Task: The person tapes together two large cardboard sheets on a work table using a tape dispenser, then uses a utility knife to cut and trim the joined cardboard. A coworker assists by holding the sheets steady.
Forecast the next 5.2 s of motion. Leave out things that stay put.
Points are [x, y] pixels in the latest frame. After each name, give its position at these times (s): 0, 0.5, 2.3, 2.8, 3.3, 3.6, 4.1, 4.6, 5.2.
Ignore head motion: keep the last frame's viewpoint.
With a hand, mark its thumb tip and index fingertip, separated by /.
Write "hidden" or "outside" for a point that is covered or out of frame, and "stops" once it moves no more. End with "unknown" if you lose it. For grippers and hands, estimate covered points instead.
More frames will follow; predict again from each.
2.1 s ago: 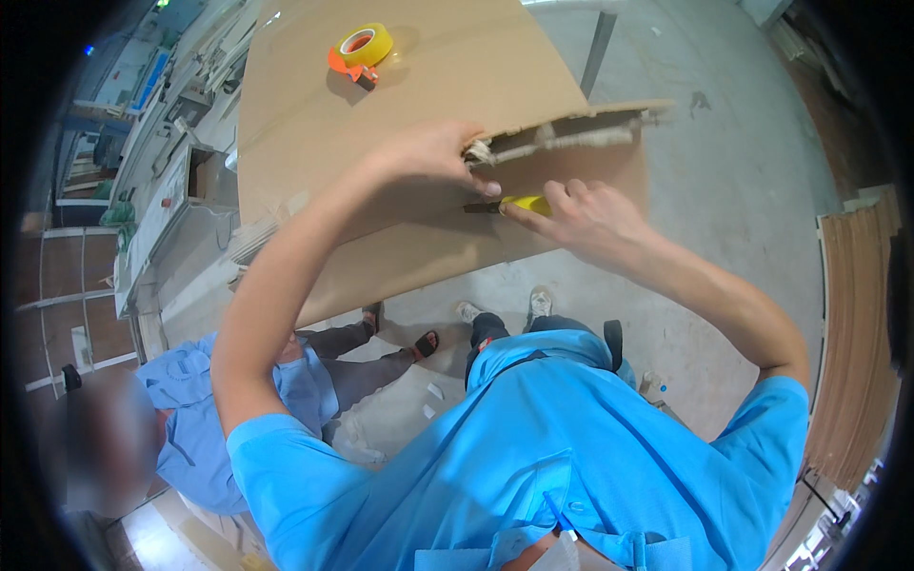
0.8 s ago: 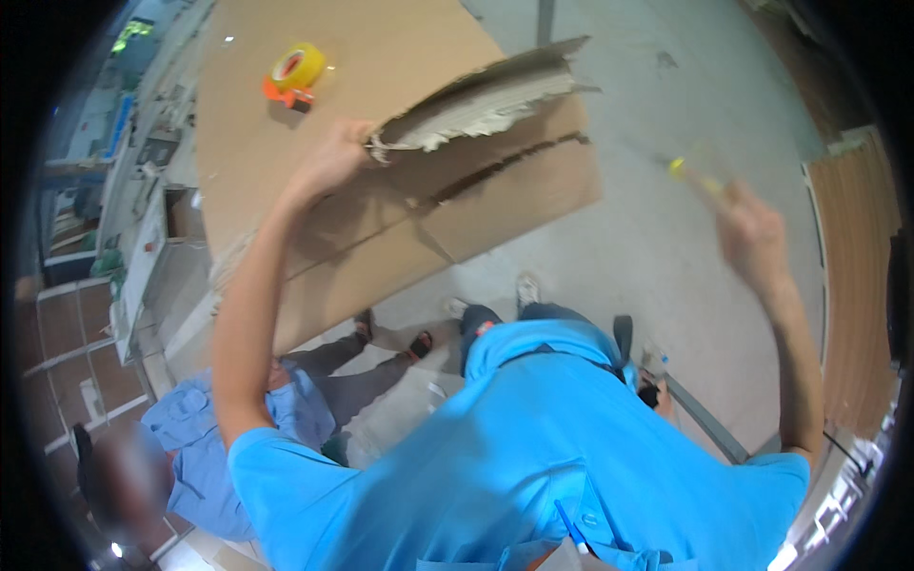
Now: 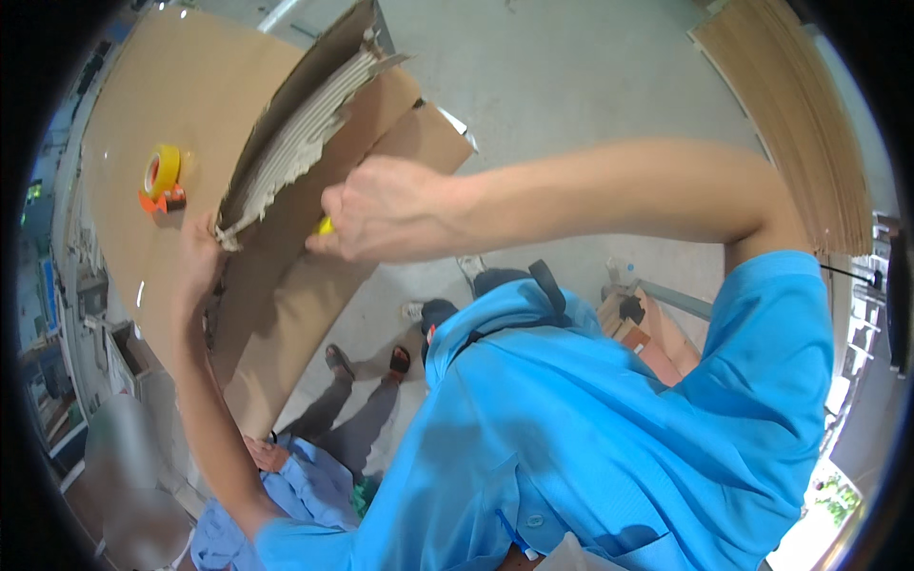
yellow utility knife: [327, 226] [565, 85] outside [845, 168] [430, 72] [261, 324] [240, 404] [223, 415] [222, 414]
large cardboard offcut: [283, 178] [277, 183] [95, 233] [341, 50] hidden hidden hidden hidden hidden
short corrugated cardboard offcut: [168, 418] [168, 418] [168, 418] [168, 418] [168, 418] [195, 373] [192, 397] [186, 421] [187, 431]
left hand: [241, 226]/[239, 228] [260, 204]/[254, 197] unknown
right hand: [374, 213]/[357, 213] [618, 108]/[571, 88] [594, 5]/outside [821, 168]/[819, 160] [449, 101]/[420, 58] [288, 308]/[248, 310] [265, 396]/[231, 403] [241, 412]/[217, 416] [241, 418]/[219, 415]

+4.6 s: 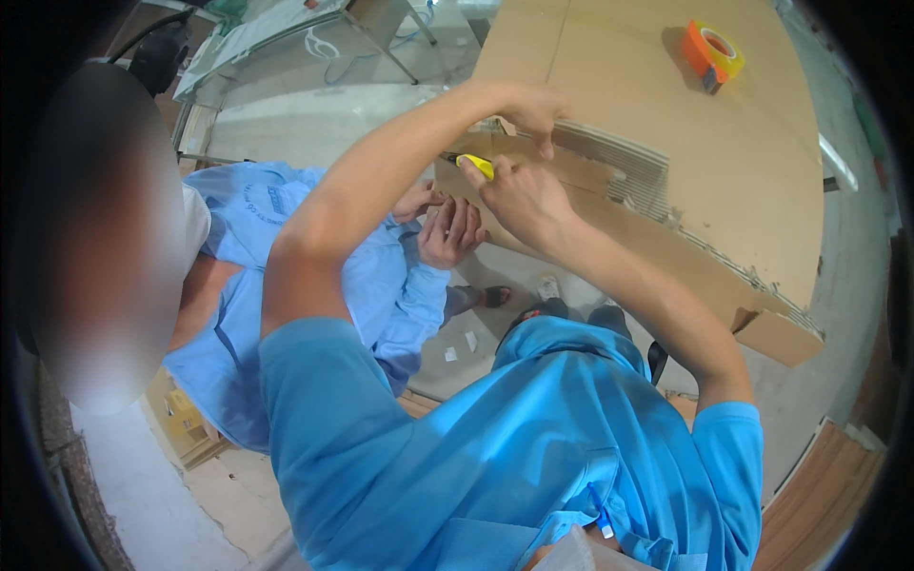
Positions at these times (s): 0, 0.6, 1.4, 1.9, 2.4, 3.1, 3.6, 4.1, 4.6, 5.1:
yellow utility knife: [478, 167] [487, 169] [603, 213] [641, 230] [634, 231] [615, 219] [605, 223] [812, 319] [665, 269] [660, 278]
left hand: [544, 159]/[567, 143] [540, 165]/[549, 143] [548, 169]/[567, 143] [568, 165]/[582, 145] [572, 163]/[579, 145] [569, 163]/[581, 142] [564, 171]/[577, 150] [566, 163]/[578, 147] stops
right hand: [499, 197]/[469, 157] [498, 202]/[480, 162] [622, 246]/[594, 201] [662, 272]/[634, 218] [661, 275]/[624, 217] [635, 259]/[604, 205] [616, 259]/[594, 207] [811, 358]/[812, 310] [689, 298]/[686, 258] [660, 294]/[648, 279]

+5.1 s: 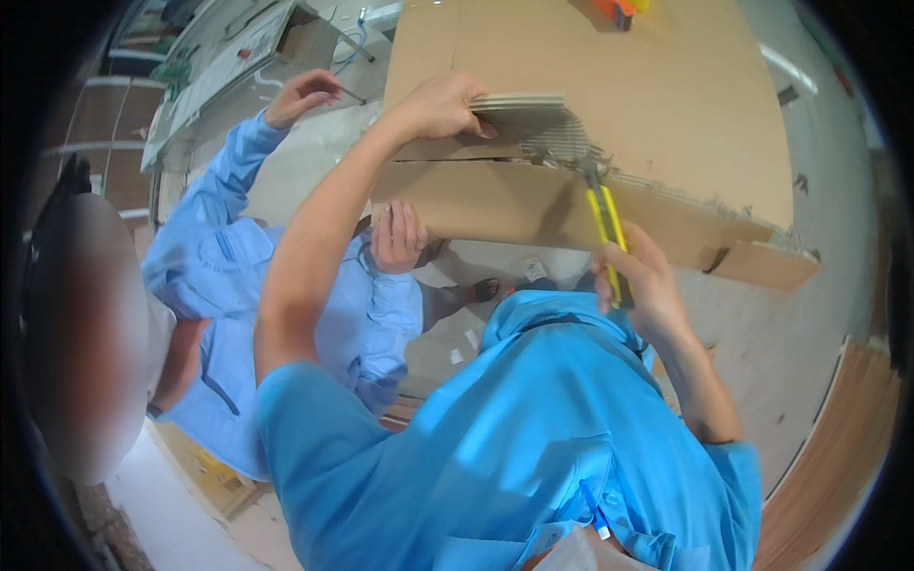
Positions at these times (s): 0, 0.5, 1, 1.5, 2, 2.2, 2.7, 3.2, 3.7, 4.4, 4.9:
yellow utility knife: [607, 228] [547, 206] [530, 204] [491, 196] [472, 190] [464, 183] [454, 180] [440, 178] [444, 201] [450, 198] [446, 191]
short corrugated cardboard offcut: [510, 124] [495, 120] [506, 116] [524, 109] [525, 105] [527, 101] [523, 104] [520, 107] [494, 88] [486, 117] [487, 90]
left hand: [486, 136]/[493, 114] [476, 134]/[481, 113] [480, 127]/[492, 104] [494, 115]/[500, 96] [509, 113]/[521, 92] [504, 109]/[514, 90] [498, 110]/[508, 94] [498, 108]/[509, 91] [484, 93]/[495, 78] [474, 129]/[494, 98] [460, 103]/[475, 73]
right hand: [609, 244]/[597, 233] [545, 223]/[542, 223] [528, 211]/[523, 228] [485, 182]/[486, 193] [466, 172]/[467, 179] [459, 163]/[459, 172] [447, 159]/[448, 172] [432, 158]/[432, 174] [439, 174]/[437, 193] [441, 170]/[434, 192] [441, 166]/[433, 189]

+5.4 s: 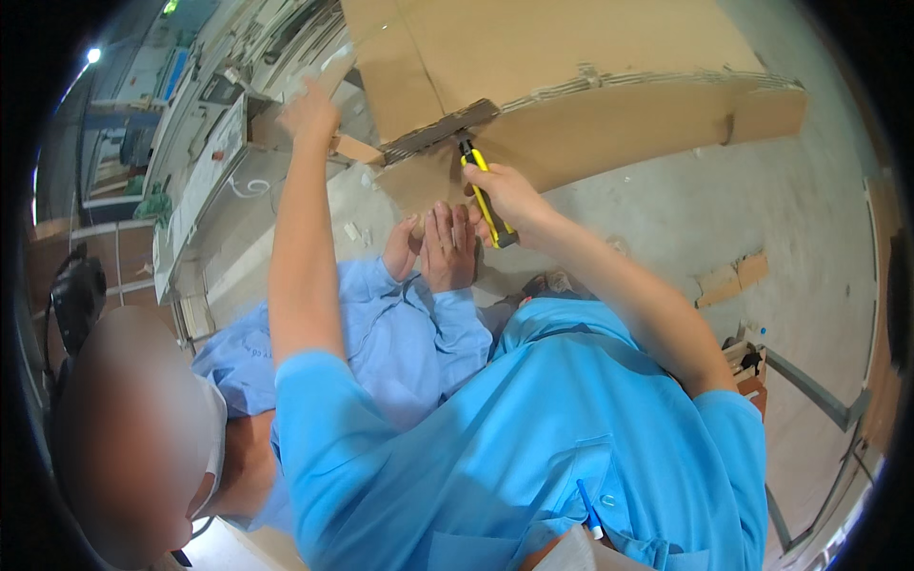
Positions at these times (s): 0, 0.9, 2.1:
yellow utility knife: [484, 191] [486, 192] [464, 198]
narrow cardboard scrap: [440, 130] [441, 128] [410, 145]
left hand: [332, 82]/[311, 63] [468, 114]/[447, 105] [420, 137]/[417, 126]
right hand: [467, 166]/[468, 190] [466, 165]/[469, 196] [444, 178]/[449, 206]

